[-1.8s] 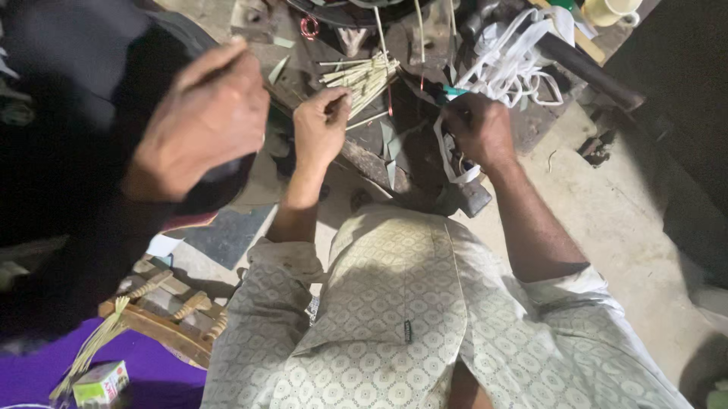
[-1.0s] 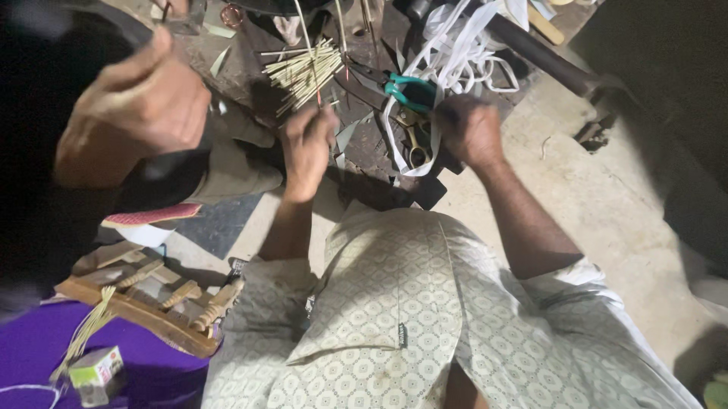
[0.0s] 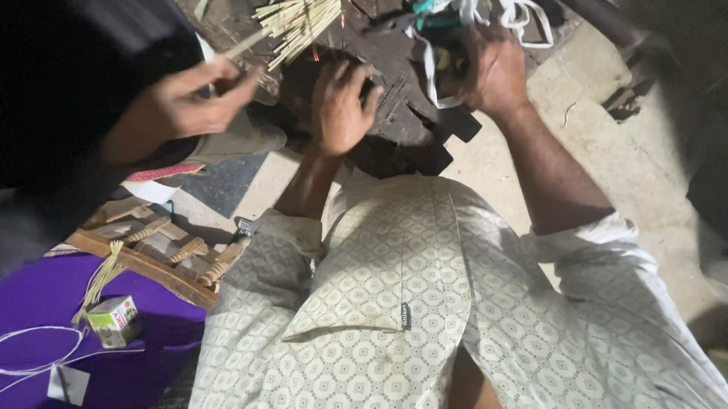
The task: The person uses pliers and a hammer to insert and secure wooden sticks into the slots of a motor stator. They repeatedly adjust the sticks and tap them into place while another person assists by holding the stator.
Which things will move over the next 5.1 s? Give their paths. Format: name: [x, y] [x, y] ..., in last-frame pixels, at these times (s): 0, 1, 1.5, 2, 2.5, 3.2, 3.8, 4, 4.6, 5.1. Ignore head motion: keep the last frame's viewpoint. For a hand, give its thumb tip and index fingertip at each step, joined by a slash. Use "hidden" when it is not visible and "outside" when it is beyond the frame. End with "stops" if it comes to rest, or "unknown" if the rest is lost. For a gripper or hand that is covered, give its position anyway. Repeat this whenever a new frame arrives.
tangle of white cloth tape: [483, 20] outside stops
thin dark scraping blade: hidden [399, 96] [407, 80] [413, 36] [438, 17] outside outside outside outside hidden
left hand: [382, 85]/[373, 62] [397, 100]/[395, 85] [409, 95]/[396, 83] [375, 15]/outside outside outside outside outside outside outside
right hand: [451, 73]/[453, 34] [414, 106]/[417, 94] [421, 90]/[399, 97] [451, 55]/[432, 58] [476, 10]/[459, 27] outside outside outside outside outside

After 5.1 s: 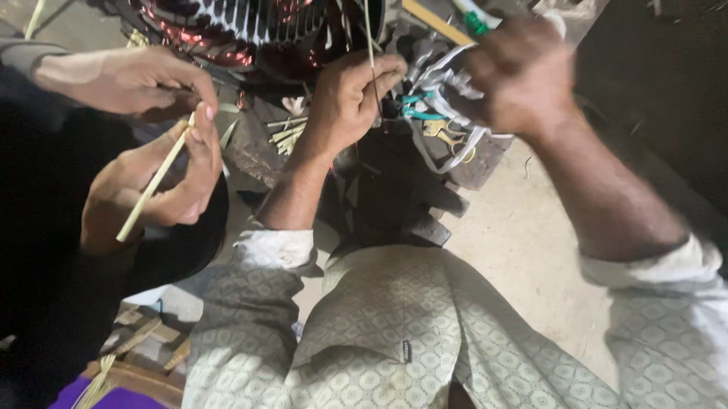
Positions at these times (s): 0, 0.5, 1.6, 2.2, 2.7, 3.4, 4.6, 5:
copper lead with cream sleeve: [392, 65] [393, 74] [417, 60] hidden hidden [390, 73] [400, 65] [407, 78]
left hand: [391, 73]/[398, 62] [387, 73]/[401, 57] [403, 74]/[406, 64] [395, 78]/[405, 71] [400, 71]/[405, 59] [392, 79]/[399, 67] [386, 77]/[393, 68] [383, 83]/[391, 76]
right hand: [458, 88]/[476, 72] [453, 97]/[466, 105] [459, 105]/[449, 123] [449, 131]/[459, 120] [433, 107]/[436, 87] [451, 118]/[446, 98] [408, 110]/[405, 90] [431, 118]/[419, 107]

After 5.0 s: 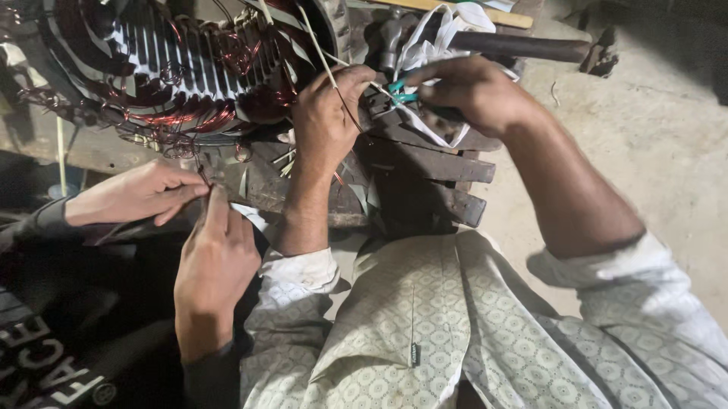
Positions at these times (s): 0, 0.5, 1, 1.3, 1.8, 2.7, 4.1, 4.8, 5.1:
thin dark scraping blade: [430, 107] [448, 135] [431, 139] [440, 125] [457, 98] hidden hidden hidden hidden
copper lead with cream sleeve: [371, 82] [367, 87] [368, 84] [352, 65] [373, 80] [368, 87] [374, 78] [369, 78] [369, 86]
right hand: [423, 97]/[408, 90] [437, 121]/[418, 111] [428, 129]/[422, 125] [383, 97]/[391, 82] [461, 93]/[462, 83] [442, 102]/[451, 89] [427, 97]/[421, 132] [392, 102]/[413, 83] [459, 119]/[454, 113]

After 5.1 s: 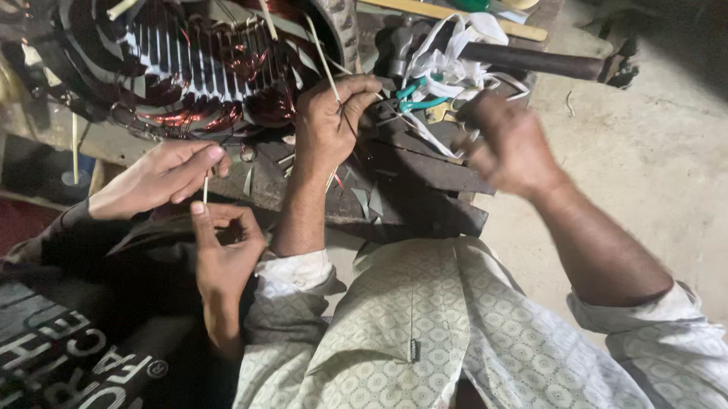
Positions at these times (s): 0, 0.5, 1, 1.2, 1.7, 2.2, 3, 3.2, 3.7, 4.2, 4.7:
thin dark scraping blade: hidden [386, 134] [428, 165] [377, 137] hidden hidden hidden hidden [374, 91] [370, 77] [401, 128]
copper lead with cream sleeve: [373, 93] [361, 101] [366, 116] [355, 97] [374, 76] [374, 70] [359, 66] [376, 75] [363, 72] [348, 74] [359, 78]
left hand: [369, 90]/[372, 83] [360, 98]/[366, 98] [356, 99]/[366, 100] [359, 98]/[366, 100] [374, 79]/[369, 66] [374, 74]/[369, 67] [370, 79]/[365, 72] [370, 84]/[367, 78] [368, 86]/[366, 79] [364, 86]/[367, 76] [374, 83]/[368, 75]
right hand: [461, 129]/[458, 122] [389, 123]/[374, 117] [407, 155]/[392, 149] [380, 123]/[367, 121] [429, 117]/[437, 82] [420, 112]/[409, 74] [417, 79]/[404, 54] [491, 45]/[487, 34] [402, 85]/[400, 96] [385, 103]/[406, 87] [414, 140]/[426, 127]

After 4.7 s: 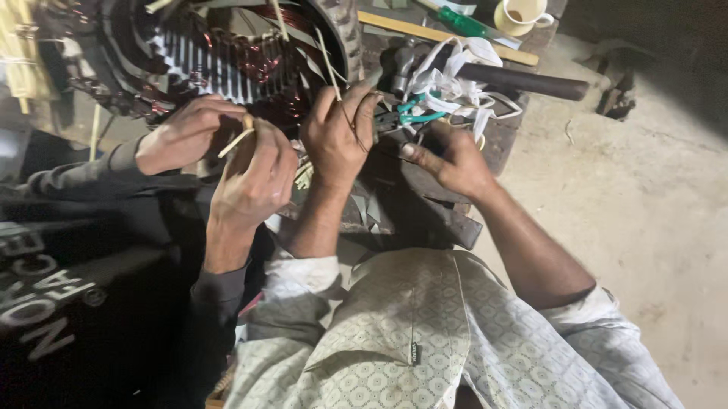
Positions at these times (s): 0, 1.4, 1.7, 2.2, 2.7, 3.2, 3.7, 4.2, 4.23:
thin dark scraping blade: [398, 141] [359, 114] [363, 113] [370, 111] [391, 154] [440, 163] [449, 146] [387, 114] [385, 115]
copper lead with cream sleeve: [358, 89] [347, 86] [355, 90] [352, 87] [351, 88] [347, 103] [344, 108] [358, 91] [358, 90]
left hand: [372, 95]/[367, 86] [355, 112]/[360, 98] [364, 109]/[369, 96] [356, 116]/[364, 100] [360, 110]/[366, 94] [351, 111]/[359, 95] [346, 115]/[359, 95] [366, 112]/[370, 95] [366, 112]/[370, 95]
right hand: [410, 152]/[423, 142] [366, 123]/[387, 106] [406, 166]/[425, 154] [377, 133]/[391, 108] [403, 161]/[421, 155] [443, 170]/[452, 161] [450, 152]/[443, 145] [405, 123]/[400, 136] [402, 122]/[397, 135]

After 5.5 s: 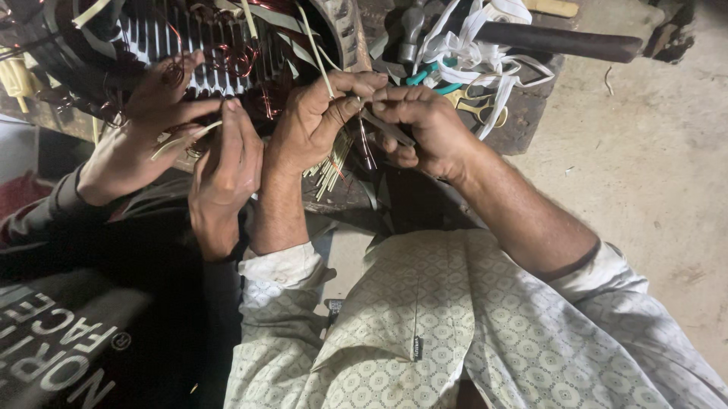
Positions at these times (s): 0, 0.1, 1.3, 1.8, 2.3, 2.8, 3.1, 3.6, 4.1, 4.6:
thin dark scraping blade: [387, 127] [384, 127] [382, 197] [436, 142] [436, 140] [449, 138] [429, 142] [436, 141] [436, 150] [437, 150]
copper lead with cream sleeve: [358, 108] [357, 108] [361, 109] [327, 91] [321, 92] [315, 45] [314, 39] hidden hidden hidden
copper lead with cream sleeve: [329, 89] [329, 89] [329, 89] [329, 89] [329, 89] [329, 89] [329, 89] [342, 85] [353, 49] [387, 65]
left hand: [360, 99]/[369, 91] [359, 98]/[370, 92] [356, 100]/[370, 88] [339, 94]/[363, 79] [336, 96]/[362, 78] [334, 61]/[334, 35] [350, 122]/[312, 74] [385, 87]/[384, 66] [422, 10]/outside [434, 22]/[402, 24]
right hand: [382, 112]/[364, 108] [379, 109]/[363, 107] [397, 189]/[386, 183] [442, 149]/[437, 146] [444, 146]/[439, 143] [452, 144]/[449, 144] [436, 152]/[433, 151] [446, 153]/[444, 153] [439, 154]/[439, 153] [437, 155]/[436, 155]

